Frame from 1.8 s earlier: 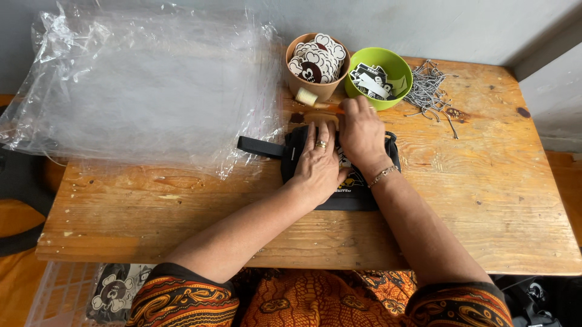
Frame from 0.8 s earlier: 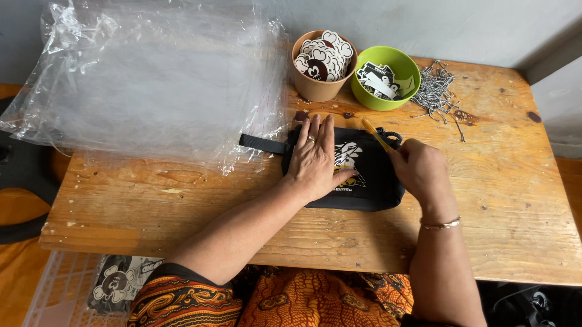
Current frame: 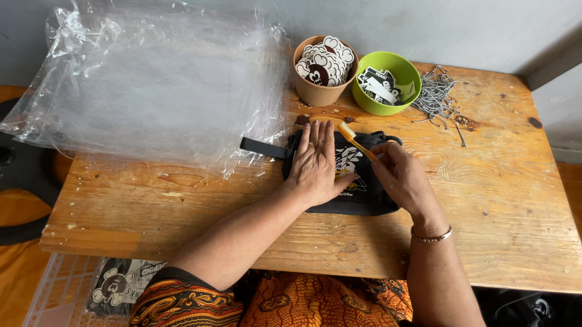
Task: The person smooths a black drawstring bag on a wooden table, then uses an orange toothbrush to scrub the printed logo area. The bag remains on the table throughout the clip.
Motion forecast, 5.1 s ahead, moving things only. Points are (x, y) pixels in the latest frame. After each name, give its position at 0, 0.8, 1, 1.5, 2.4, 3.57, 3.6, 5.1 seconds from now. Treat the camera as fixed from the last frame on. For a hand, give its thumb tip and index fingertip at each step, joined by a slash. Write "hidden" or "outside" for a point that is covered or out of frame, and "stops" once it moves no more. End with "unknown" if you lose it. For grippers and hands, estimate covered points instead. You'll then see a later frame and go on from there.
orange toothbrush: (370, 155) (360, 167) (401, 160) (396, 159) (380, 167) (370, 185) (374, 185) (387, 163)
left hand: (359, 179)/(331, 122) (356, 178)/(328, 121) (358, 178)/(329, 121) (344, 161)/(329, 112) (363, 172)/(350, 140) (359, 182)/(355, 142) (359, 183)/(357, 142) (350, 154)/(343, 123)
right hand: (372, 163)/(372, 151) (358, 169)/(365, 166) (399, 161)/(408, 162) (394, 162)/(402, 161) (380, 171)/(384, 166) (366, 183)/(371, 178) (367, 183)/(372, 179) (387, 166)/(391, 162)

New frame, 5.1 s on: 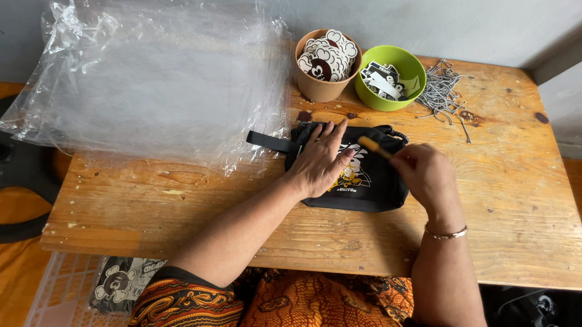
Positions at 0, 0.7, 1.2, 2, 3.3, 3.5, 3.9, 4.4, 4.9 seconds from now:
orange toothbrush: (392, 159) (398, 153) (377, 172) (397, 170) (358, 189) (408, 171) (378, 165) (339, 154) (337, 141)
left hand: (354, 151)/(348, 119) (363, 157)/(351, 118) (355, 182)/(343, 135) (357, 168)/(348, 131) (355, 146)/(346, 122) (358, 166)/(362, 136) (358, 157)/(341, 113) (362, 182)/(354, 169) (363, 180)/(360, 165)
right hand: (392, 162)/(396, 158) (397, 152)/(404, 150) (372, 167)/(380, 165) (393, 164)/(400, 162) (355, 193)/(353, 188) (412, 174)/(414, 178) (373, 166)/(380, 165) (341, 154)/(339, 151) (337, 141)/(336, 139)

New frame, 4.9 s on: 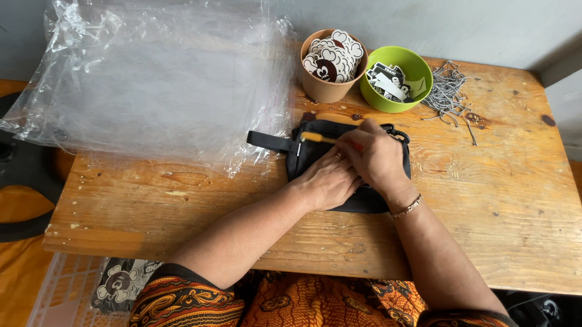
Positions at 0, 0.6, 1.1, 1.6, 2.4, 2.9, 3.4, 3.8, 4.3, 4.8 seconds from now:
orange toothbrush: (340, 144) (364, 165) (377, 167) (380, 173) (393, 177) (378, 187) (371, 187) (395, 175) (401, 171) (387, 172)
left hand: (367, 183)/(363, 168) (362, 185)/(345, 124) (368, 188)/(346, 121) (369, 188)/(348, 124) (370, 188)/(355, 138) (369, 187)/(355, 138) (370, 184)/(352, 136) (369, 188)/(347, 134) (369, 187)/(347, 131) (356, 155)/(343, 120)
right hand: (340, 144)/(339, 142) (358, 167)/(362, 162) (369, 159)/(375, 156) (372, 168)/(379, 164) (389, 171)/(392, 170) (374, 183)/(377, 164) (363, 184)/(366, 174) (388, 169)/(394, 160) (397, 164)/(403, 157) (380, 171)/(381, 163)

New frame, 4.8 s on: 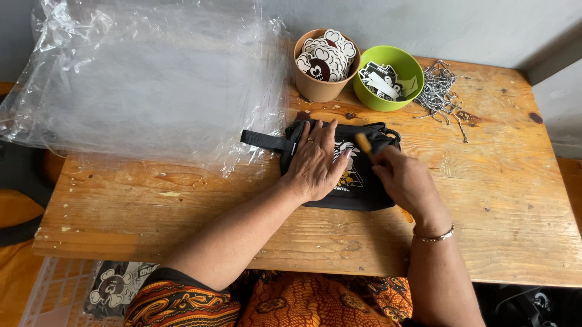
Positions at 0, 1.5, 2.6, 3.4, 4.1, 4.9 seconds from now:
orange toothbrush: (380, 170) (372, 171) (401, 149) (368, 122) (360, 127) (361, 126)
black pouch with printed logo: (342, 165) (342, 166) (341, 166) (343, 174) (346, 180) (347, 179)
left hand: (350, 154)/(336, 119) (358, 154)/(342, 125) (350, 169)/(342, 135) (354, 178)/(346, 145) (359, 188)/(344, 137) (362, 180)/(348, 134)
right hand: (374, 169)/(375, 161) (365, 170)/(372, 169) (399, 153)/(404, 150) (368, 127)/(368, 126) (375, 141)/(373, 138) (364, 152)/(365, 144)

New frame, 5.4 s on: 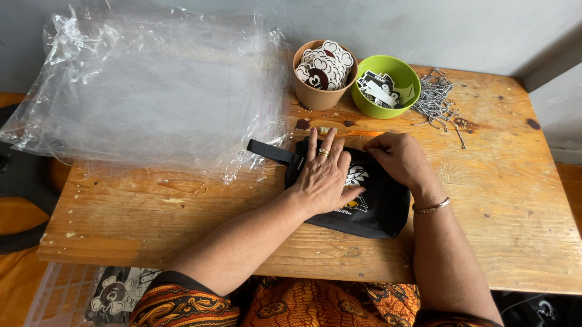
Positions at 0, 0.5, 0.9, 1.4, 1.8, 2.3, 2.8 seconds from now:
left hand: (362, 190)/(345, 162) (365, 186)/(343, 157) (363, 185)/(343, 153) (363, 185)/(342, 148) (365, 184)/(343, 136) (361, 185)/(344, 135) (341, 173)/(341, 143)
right hand: (368, 152)/(366, 148) (363, 175)/(362, 156) (359, 172)/(361, 158) (353, 161)/(362, 157) (357, 160)/(361, 152) (351, 149)/(356, 157) (355, 175)/(359, 159)

